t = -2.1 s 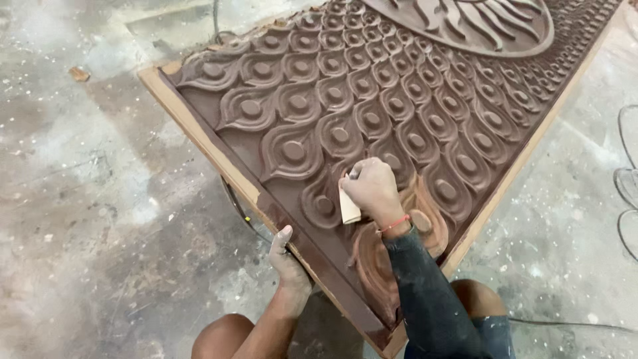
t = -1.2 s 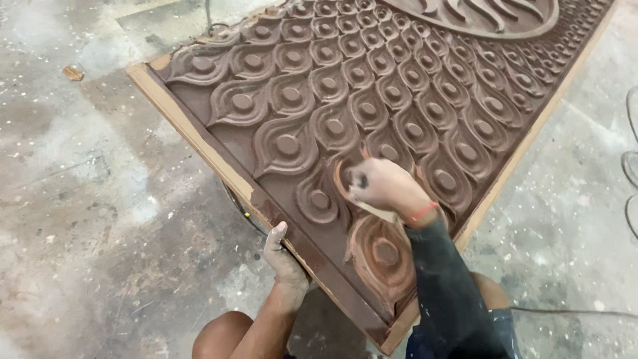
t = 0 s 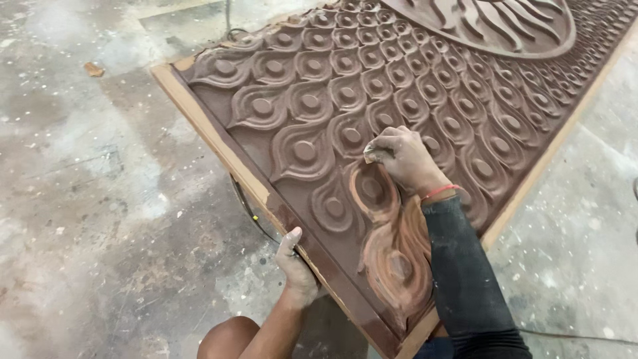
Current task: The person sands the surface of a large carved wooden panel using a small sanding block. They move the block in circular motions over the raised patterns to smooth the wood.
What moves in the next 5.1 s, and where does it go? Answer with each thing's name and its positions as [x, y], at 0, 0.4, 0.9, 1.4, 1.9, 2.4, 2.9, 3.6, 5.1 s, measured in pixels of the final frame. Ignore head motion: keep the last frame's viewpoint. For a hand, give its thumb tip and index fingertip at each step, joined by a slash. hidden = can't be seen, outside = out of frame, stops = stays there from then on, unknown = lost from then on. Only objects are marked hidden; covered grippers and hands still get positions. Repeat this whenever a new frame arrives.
right hand: [371, 153]/[370, 146] [364, 158]/[362, 153] [364, 159]/[362, 155] [371, 151]/[371, 148] [363, 164]/[360, 163] [361, 166]/[360, 163] [362, 168]/[362, 161] [378, 162]/[379, 159] [372, 170]/[370, 163]

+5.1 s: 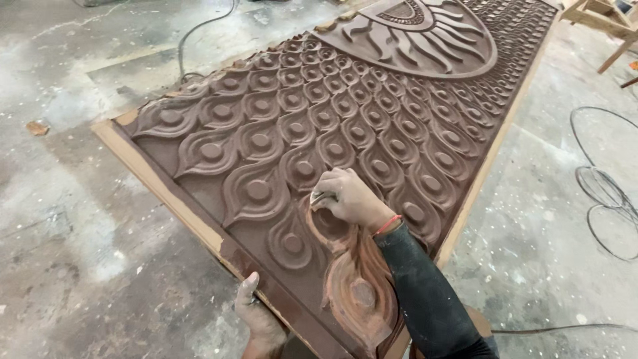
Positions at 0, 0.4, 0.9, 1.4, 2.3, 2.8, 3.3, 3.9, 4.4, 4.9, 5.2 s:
small folded sandpaper piece: [316, 198] [323, 190] [310, 212] [309, 204] [314, 234] [312, 241] [305, 218] [300, 221] [298, 217] [300, 229] [307, 233]
right hand: [321, 203]/[318, 196] [322, 197]/[320, 196] [319, 218]/[311, 214] [314, 209]/[308, 205] [321, 246]/[315, 237] [319, 246]/[312, 236] [315, 233]/[309, 222] [303, 224]/[303, 223] [301, 226]/[302, 224] [301, 229]/[303, 233] [303, 228]/[305, 229]

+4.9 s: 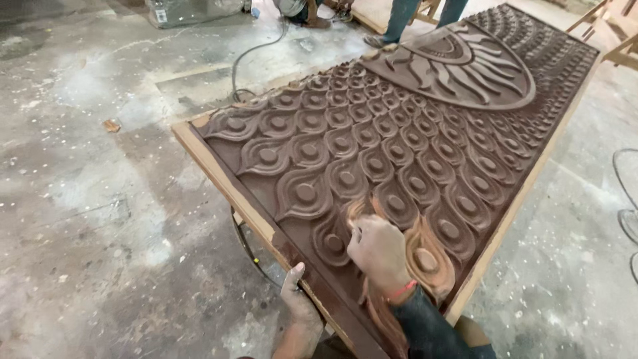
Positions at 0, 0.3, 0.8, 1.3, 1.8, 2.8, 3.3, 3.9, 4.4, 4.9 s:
small folded sandpaper piece: [353, 224] [357, 229] [353, 215] [358, 228] [365, 240] [386, 247] [379, 241] [382, 259] [383, 261] [384, 264]
left hand: [299, 267]/[311, 255] [299, 263]/[312, 252] [302, 265]/[318, 251] [303, 268]/[320, 252] [302, 267]/[320, 254] [253, 200]/[252, 207] [242, 199]/[246, 202] [232, 198]/[232, 201] [234, 200]/[228, 202] [233, 200]/[227, 204]
right hand: [354, 224]/[355, 228] [355, 224]/[356, 226] [354, 219]/[360, 226] [359, 230]/[359, 227] [383, 245]/[370, 238] [401, 249]/[385, 247] [390, 245]/[382, 243] [402, 256]/[385, 256] [403, 260]/[388, 259] [399, 265]/[385, 263]

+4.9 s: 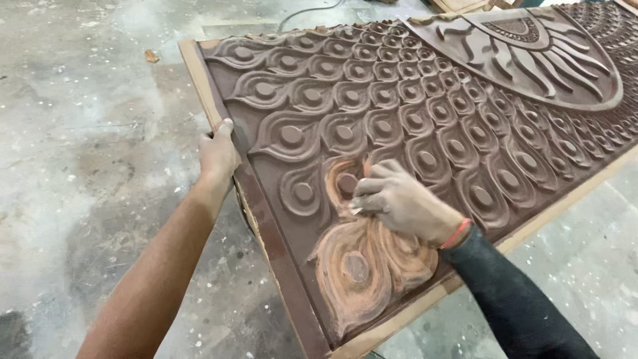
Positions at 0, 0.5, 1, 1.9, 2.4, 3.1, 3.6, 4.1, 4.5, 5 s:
small folded sandpaper piece: [356, 208] [364, 197] [396, 158] [364, 174] [362, 173] [363, 168] stops
right hand: [372, 213]/[357, 206] [377, 207]/[357, 201] [396, 162]/[391, 159] [363, 172]/[370, 171] [364, 177]/[371, 173] [366, 170]/[375, 170] [359, 167]/[370, 166] [361, 161]/[371, 159] [363, 172]/[369, 169] [359, 165]/[369, 162]

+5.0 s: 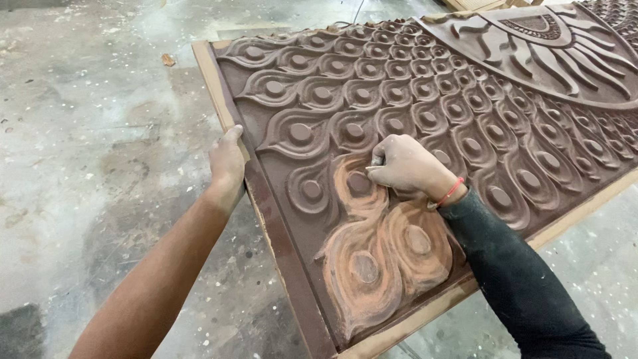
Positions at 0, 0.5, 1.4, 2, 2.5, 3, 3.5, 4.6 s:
small folded sandpaper piece: [372, 169] [374, 147] [366, 153] [369, 157] [365, 160] [360, 163] [367, 160] [368, 160]
left hand: [235, 128]/[240, 132] [233, 128]/[238, 133] [236, 130]/[241, 137] [235, 130]/[242, 138] [236, 131]/[250, 136] [236, 133]/[250, 137] [233, 132]/[242, 137] [238, 133]/[252, 138]
right hand: [370, 169]/[380, 166] [373, 150]/[384, 149] [368, 160]/[364, 154] [372, 164]/[366, 160] [367, 161]/[365, 153] [370, 161]/[363, 152] [362, 164]/[365, 154] [373, 162]/[371, 151]

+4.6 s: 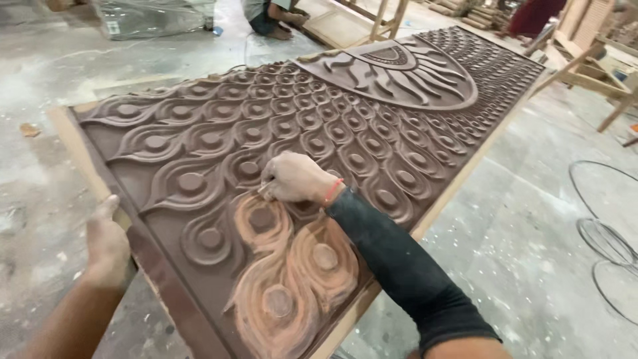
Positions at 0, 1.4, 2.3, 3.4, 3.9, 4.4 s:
small folded sandpaper piece: [266, 188] [272, 198] [258, 175] [264, 180] [244, 193] [239, 205]
left hand: [112, 192]/[134, 193] [105, 185]/[130, 186] [101, 191]/[123, 192] [102, 195]/[118, 197] [102, 193]/[122, 195] [100, 193]/[111, 198]
right hand: [271, 190]/[267, 179] [265, 202]/[275, 193] [256, 186]/[262, 179] [257, 187]/[267, 183] [243, 196]/[252, 189] [252, 208]/[234, 206]

